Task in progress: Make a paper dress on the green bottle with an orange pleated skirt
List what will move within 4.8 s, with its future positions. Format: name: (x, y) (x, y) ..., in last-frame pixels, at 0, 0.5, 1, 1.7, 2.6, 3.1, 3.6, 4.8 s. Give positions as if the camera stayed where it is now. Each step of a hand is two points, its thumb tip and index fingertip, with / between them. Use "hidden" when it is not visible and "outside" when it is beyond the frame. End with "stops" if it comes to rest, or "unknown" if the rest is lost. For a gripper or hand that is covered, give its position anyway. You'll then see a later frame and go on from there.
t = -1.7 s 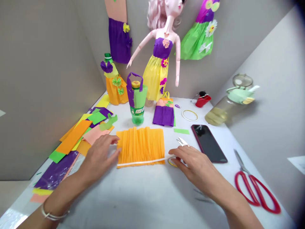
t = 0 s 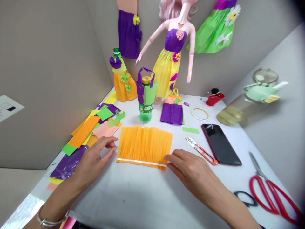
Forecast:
white tape roll with yellow core: hidden hidden hidden (179, 169) (171, 166) (169, 168) (167, 167) (175, 181)
left hand: (115, 148)/(117, 141) (137, 167)/(146, 163) (146, 175)/(155, 166) (153, 173)/(162, 163) (159, 160)/(160, 159) (159, 160)/(161, 160) (158, 159)/(159, 160) (155, 165)/(157, 168)
right hand: (172, 163)/(168, 165) (175, 165)/(167, 163) (173, 170)/(168, 171) (176, 171)/(171, 169) (173, 158)/(170, 160) (163, 164)/(163, 169) (164, 163)/(164, 169) (177, 171)/(167, 166)

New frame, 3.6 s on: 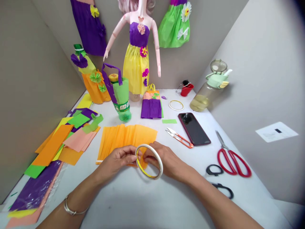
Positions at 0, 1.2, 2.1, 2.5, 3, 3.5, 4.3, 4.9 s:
white tape roll with yellow core: (149, 162) (155, 173) hidden hidden hidden hidden hidden (150, 155)
left hand: (139, 156)/(141, 157) (138, 163)/(141, 164) (140, 163)/(141, 164) (141, 164)/(141, 166) (143, 168)/(143, 165) (140, 164)/(142, 166) (149, 172)/(152, 169) (143, 155)/(144, 157)
right hand: (147, 158)/(146, 164) (156, 164)/(149, 161) (157, 181)/(149, 184) (158, 180)/(153, 188) (164, 187)/(157, 194) (169, 180)/(165, 189) (158, 174)/(156, 180) (174, 149)/(171, 155)

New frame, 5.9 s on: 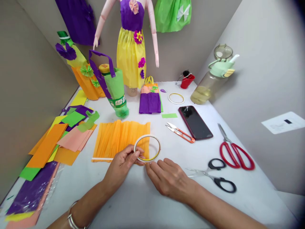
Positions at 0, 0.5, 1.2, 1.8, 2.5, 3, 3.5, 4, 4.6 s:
white tape roll with yellow core: (147, 148) (145, 147) (141, 144) (148, 151) (149, 153) (140, 162) (132, 169) (122, 166) (118, 163)
left hand: (141, 151)/(142, 153) (138, 149)/(140, 151) (132, 146)/(135, 148) (139, 156)/(139, 151) (139, 163)/(133, 149) (141, 153)/(140, 153) (137, 150)/(138, 149) (132, 147)/(132, 146) (131, 145)/(128, 144)
right hand: (151, 170)/(151, 173) (152, 170)/(153, 175) (153, 170)/(152, 172) (154, 152)/(151, 154) (157, 152)/(152, 157) (162, 167)/(157, 167) (151, 165)/(150, 166) (150, 165)/(152, 169) (153, 166)/(153, 170)

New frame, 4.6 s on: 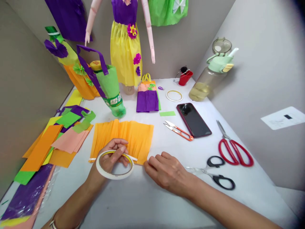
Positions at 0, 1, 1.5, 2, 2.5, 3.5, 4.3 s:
white tape roll with yellow core: (115, 164) (123, 177) (135, 160) (122, 163) (122, 165) (130, 179) (143, 166)
left hand: (127, 145)/(125, 144) (135, 152)/(133, 148) (129, 164)/(128, 151) (126, 149)/(129, 152) (127, 150)/(130, 153) (133, 157)/(135, 157) (129, 169)/(128, 169)
right hand: (150, 165)/(151, 170) (128, 190)/(130, 186) (143, 164)/(142, 168) (147, 169)/(142, 169) (147, 165)/(144, 168) (149, 168)/(147, 171) (150, 177)/(150, 183)

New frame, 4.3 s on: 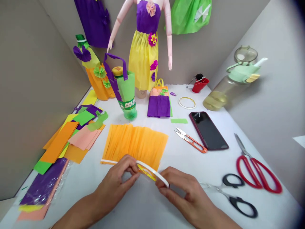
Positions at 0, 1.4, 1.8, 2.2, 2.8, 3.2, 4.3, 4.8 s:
orange pleated paper skirt: (135, 147) (135, 148) (132, 148) (131, 148) (131, 148) (131, 148) (127, 148) (127, 148)
white tape roll with yellow core: (152, 174) (168, 176) (167, 177) (140, 166) (128, 148) (125, 151) (120, 150) (118, 151)
orange-handled thread snips: (191, 140) (191, 140) (191, 140) (187, 138) (182, 162) (166, 160) (145, 168) (144, 170)
left hand: (138, 174)/(137, 174) (137, 184)/(155, 179) (140, 180)/(146, 168) (141, 154)/(143, 158) (131, 143)/(136, 142) (129, 143)/(136, 142) (128, 142)/(135, 140) (127, 142)/(131, 143)
right hand: (161, 188)/(161, 194) (177, 186)/(177, 194) (178, 185)/(178, 195) (189, 148)/(185, 139) (184, 153)/(174, 158) (159, 170)/(161, 168) (135, 179)/(143, 176) (136, 178)/(144, 177)

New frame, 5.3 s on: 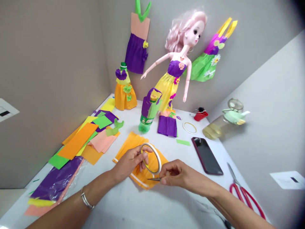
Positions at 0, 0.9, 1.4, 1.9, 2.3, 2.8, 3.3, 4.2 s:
orange pleated paper skirt: (139, 159) (139, 159) (144, 166) (144, 163) (155, 157) (165, 162) (161, 161) (170, 159)
white tape roll with yellow core: (151, 158) (175, 177) (185, 162) (185, 160) (185, 160) hidden hidden hidden
orange-handled thread snips: (161, 179) (186, 202) (212, 225) stops
left hand: (149, 152)/(149, 155) (168, 175)/(168, 174) (110, 159)/(113, 156) (115, 157)/(115, 159) (147, 144)/(144, 146) (170, 138)/(175, 138) (185, 131)/(174, 137) (180, 130)/(174, 133)
right hand: (160, 182)/(164, 186) (184, 185)/(178, 167) (190, 152)/(189, 146) (147, 150)/(143, 154) (168, 148)/(166, 145) (181, 138)/(181, 140) (183, 131)/(177, 141) (187, 129)/(182, 133)

